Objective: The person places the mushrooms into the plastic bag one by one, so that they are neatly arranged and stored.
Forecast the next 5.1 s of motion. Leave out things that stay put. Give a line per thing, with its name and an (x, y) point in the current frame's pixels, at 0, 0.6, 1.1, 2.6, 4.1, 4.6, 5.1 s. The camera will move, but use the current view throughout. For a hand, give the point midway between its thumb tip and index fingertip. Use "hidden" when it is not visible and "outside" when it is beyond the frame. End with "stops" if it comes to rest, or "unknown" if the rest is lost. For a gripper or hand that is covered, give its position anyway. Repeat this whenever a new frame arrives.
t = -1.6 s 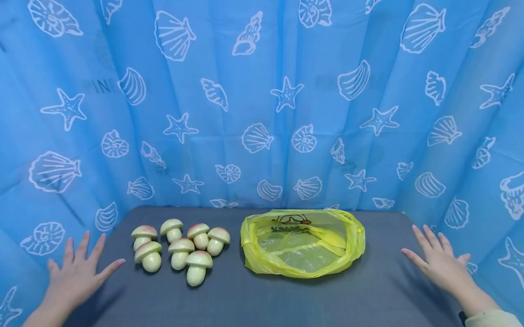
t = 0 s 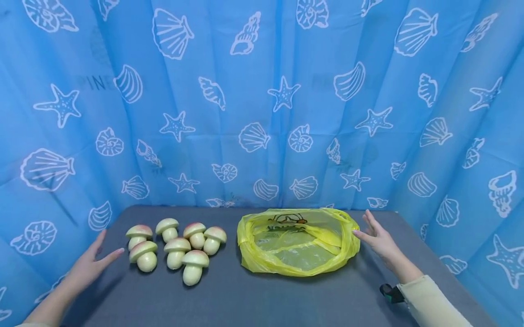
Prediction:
pale mushroom with pinkish cap: (145, 256) (145, 256) (145, 256) (150, 257) (157, 240) (165, 236) (174, 232)
left hand: (117, 236) (120, 237) (121, 236) (152, 249) (160, 232) (168, 227) (177, 223)
right hand: (367, 220) (350, 222) (347, 224) (349, 226) stops

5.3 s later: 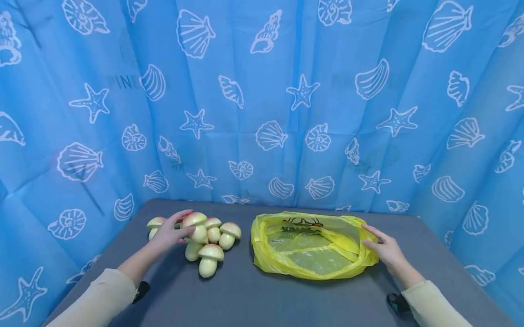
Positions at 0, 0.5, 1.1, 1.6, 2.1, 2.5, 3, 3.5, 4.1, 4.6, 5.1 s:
pale mushroom with pinkish cap: (196, 227) (211, 228) (223, 229) (238, 227) (253, 223) (262, 225) (274, 227) (281, 234) stops
left hand: (199, 219) (213, 220) (224, 221) (241, 219) (255, 215) (265, 218) (276, 219) (285, 227) (280, 229) (289, 234) (285, 233)

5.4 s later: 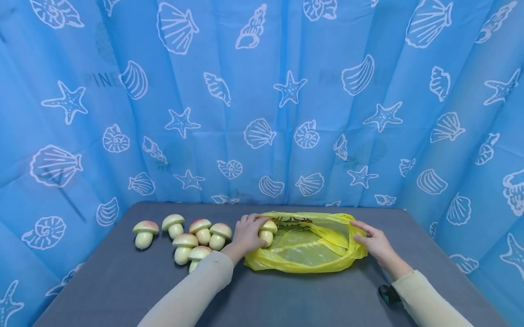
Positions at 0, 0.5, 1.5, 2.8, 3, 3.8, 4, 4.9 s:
left hand: (274, 230) (275, 230) (253, 223) (209, 253) (206, 257) (207, 262) (207, 261) (216, 250)

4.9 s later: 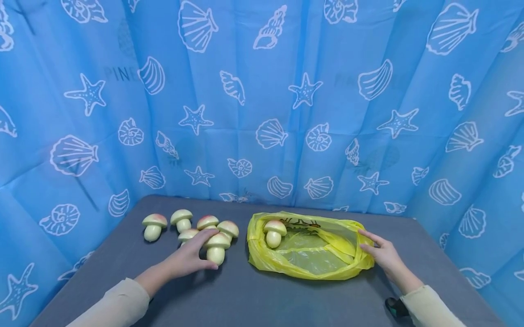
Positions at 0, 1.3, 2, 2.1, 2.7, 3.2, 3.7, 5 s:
pale mushroom with pinkish cap: (216, 249) (236, 237) (255, 234) (256, 233) (260, 229) (274, 230) (285, 233) (306, 249)
left hand: (224, 247) (244, 236) (261, 232) (262, 231) (265, 224) (280, 226) (291, 229) (308, 244)

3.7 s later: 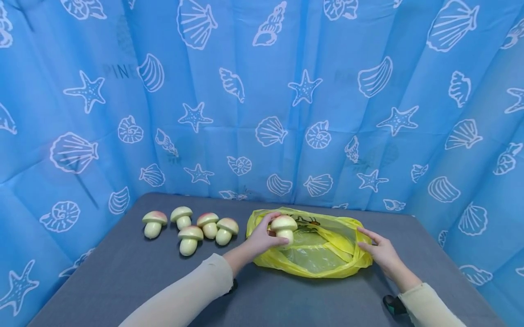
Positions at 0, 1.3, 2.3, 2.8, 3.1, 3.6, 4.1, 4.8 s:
pale mushroom with pinkish cap: (284, 230) (305, 246) (312, 249) (302, 237) (300, 235) stops
left hand: (290, 226) (307, 241) (315, 251) (307, 241) (303, 239) stops

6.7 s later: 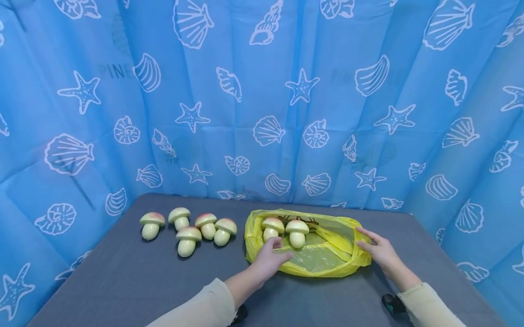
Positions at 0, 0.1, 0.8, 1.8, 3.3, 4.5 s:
left hand: (293, 246) (291, 246) (277, 243) (252, 239) (218, 239) (195, 236)

